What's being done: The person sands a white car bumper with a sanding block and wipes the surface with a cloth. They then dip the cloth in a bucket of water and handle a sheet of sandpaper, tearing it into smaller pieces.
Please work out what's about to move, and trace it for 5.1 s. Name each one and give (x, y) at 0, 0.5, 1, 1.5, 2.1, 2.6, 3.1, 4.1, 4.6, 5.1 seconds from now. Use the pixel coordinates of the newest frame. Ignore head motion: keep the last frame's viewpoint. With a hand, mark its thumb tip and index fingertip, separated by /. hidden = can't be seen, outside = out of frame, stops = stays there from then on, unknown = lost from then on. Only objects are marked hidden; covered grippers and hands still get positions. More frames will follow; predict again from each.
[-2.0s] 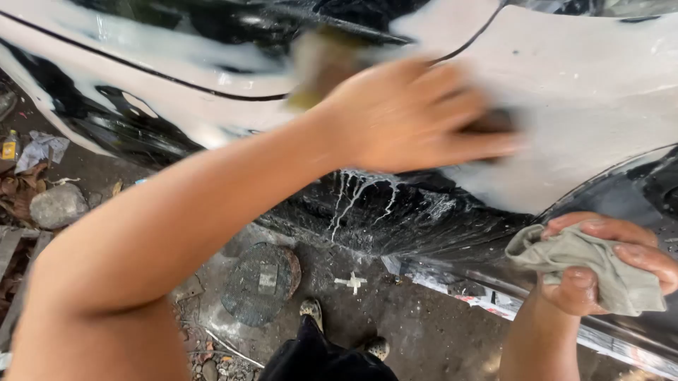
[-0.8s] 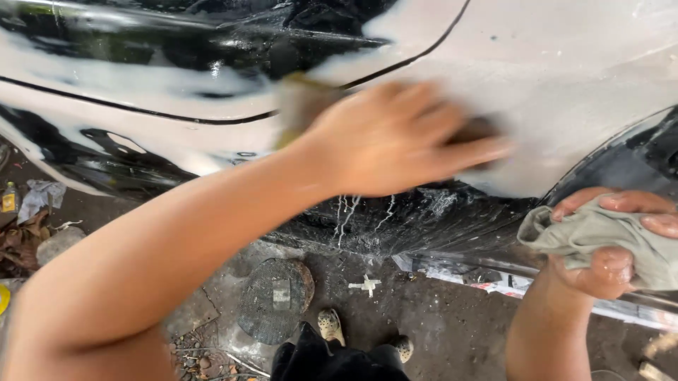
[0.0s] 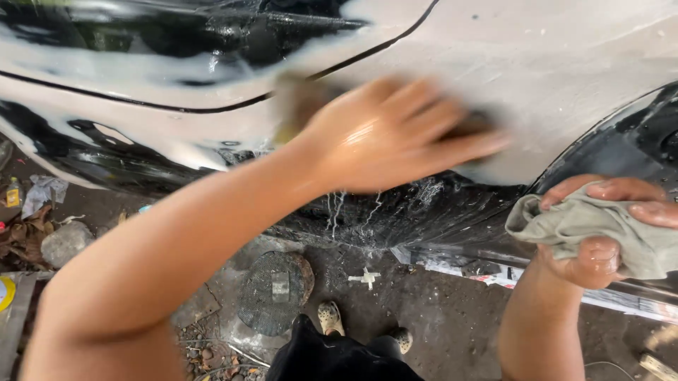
sanding block wrapped in sandpaper: (386, 119) (479, 75) (457, 102) (378, 150) (383, 133) (429, 92) (378, 100) (293, 242) (171, 259) (214, 242)
light grey cloth: (593, 228) (598, 235) (598, 236) (602, 232) (584, 227) (583, 223) (575, 219) (299, 196) (174, 186) (193, 185)
left hand: (448, 136)/(499, 130) (560, 105)/(635, 87) (516, 123)/(582, 128) (427, 177)/(481, 165) (437, 159)/(489, 146) (455, 121)/(525, 105) (431, 137)/(477, 118) (318, 271)/(290, 229) (131, 260)/(173, 205) (207, 228)/(222, 194)
right hand: (600, 239)/(642, 204) (607, 245)/(644, 211) (612, 238)/(646, 213) (611, 239)/(650, 211) (596, 245)/(629, 205) (610, 238)/(643, 201) (630, 252)/(613, 197) unknown

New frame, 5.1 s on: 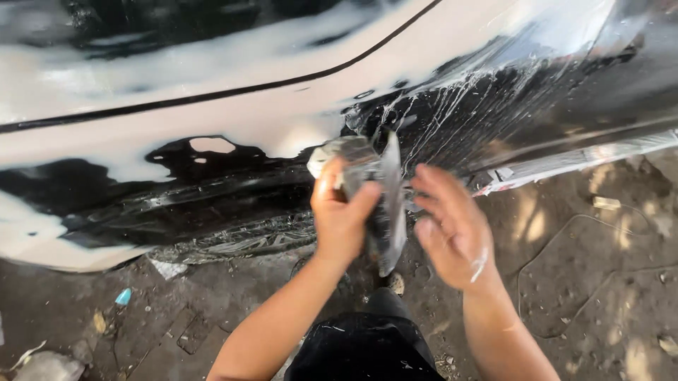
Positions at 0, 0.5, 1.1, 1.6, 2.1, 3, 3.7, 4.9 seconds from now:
sanding block wrapped in sandpaper: (380, 201) (489, 119) (481, 12) outside (424, 57) (494, 1) (491, 13) outside
light grey cloth: (331, 160) (373, 129) outside outside outside (285, 9) (289, 4) (278, 5)
left hand: (375, 187)/(358, 158) (389, 171)/(400, 134) (303, 4)/outside (298, 14)/(294, 4) (295, 27)/(290, 18) (297, 34)/(289, 26) (302, 29)/(294, 26) (297, 24)/(291, 18)
right hand: (414, 218)/(424, 166) (461, 152)/(496, 97) (442, 66)/outside (478, 32)/(485, 32) (399, 49)/(401, 46) (445, 43)/(456, 23) (456, 47)/(460, 25) (485, 25)/outside

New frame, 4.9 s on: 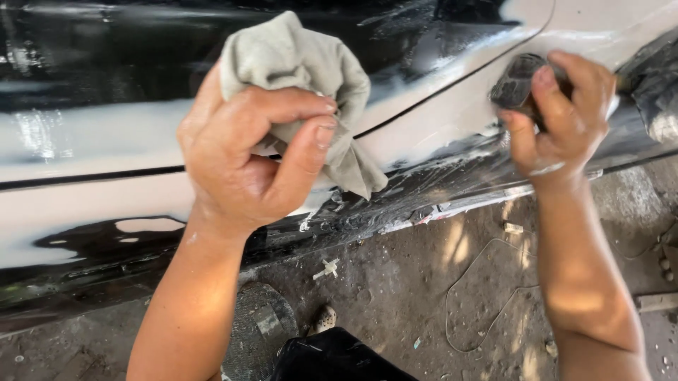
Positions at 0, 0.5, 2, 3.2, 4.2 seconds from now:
sanding block wrapped in sandpaper: (533, 88) (471, 145) (442, 155) (524, 94) (534, 103)
light grey cloth: (300, 88) (301, 92) (278, 87) (214, 134) (199, 143)
left hand: (324, 117)/(315, 105) (327, 128)/(315, 115) (295, 122)/(282, 113) (234, 161)/(212, 149) (201, 174)/(184, 162)
right hand: (495, 117)/(507, 91) (450, 130)/(451, 120) (435, 117)/(441, 99) (486, 122)/(482, 99) (464, 135)/(527, 81)

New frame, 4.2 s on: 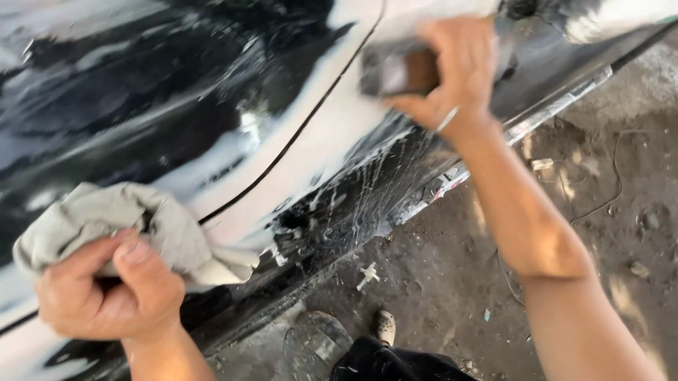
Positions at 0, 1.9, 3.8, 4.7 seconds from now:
sanding block wrapped in sandpaper: (418, 67) hidden hidden (444, 27)
light grey cloth: (129, 230) (138, 223) (347, 153) (342, 154)
left hand: (136, 254)/(127, 248) (186, 220)/(138, 207) (362, 169)/(352, 109) (359, 166)/(344, 110)

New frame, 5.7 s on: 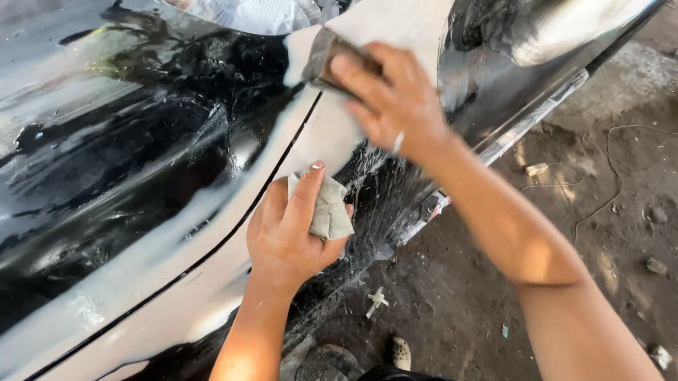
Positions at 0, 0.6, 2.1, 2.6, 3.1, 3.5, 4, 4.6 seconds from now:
sanding block wrapped in sandpaper: (355, 74) (409, 29) (352, 81) (374, 115) (398, 79) (413, 56) (456, 3) hidden
light grey cloth: (321, 205) (325, 198) (317, 195) (307, 194) (316, 198) (326, 196) stops
left hand: (346, 203)/(317, 161) (351, 196)/(321, 154) (338, 230)/(300, 164) (336, 214)/(284, 163) (334, 199)/(304, 155) (349, 192)/(319, 156) (354, 192)/(325, 157) (349, 191)/(318, 159)
right hand: (347, 94)/(342, 55) (385, 36)/outside (336, 68)/(344, 59) (338, 58)/(350, 49) (385, 19)/(397, 10) (398, 22)/(409, 16) (423, 9)/outside (408, 6)/outside

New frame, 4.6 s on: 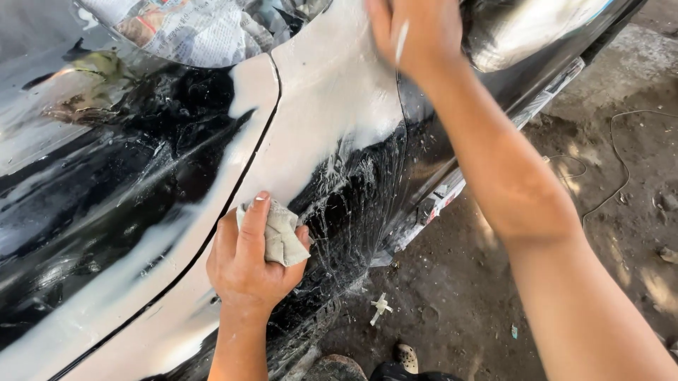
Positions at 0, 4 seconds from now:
light grey cloth: (275, 233) (297, 203)
left hand: (303, 222)/(263, 193) (291, 186)/(292, 177)
right hand: (360, 27)/outside (410, 9)/(423, 16)

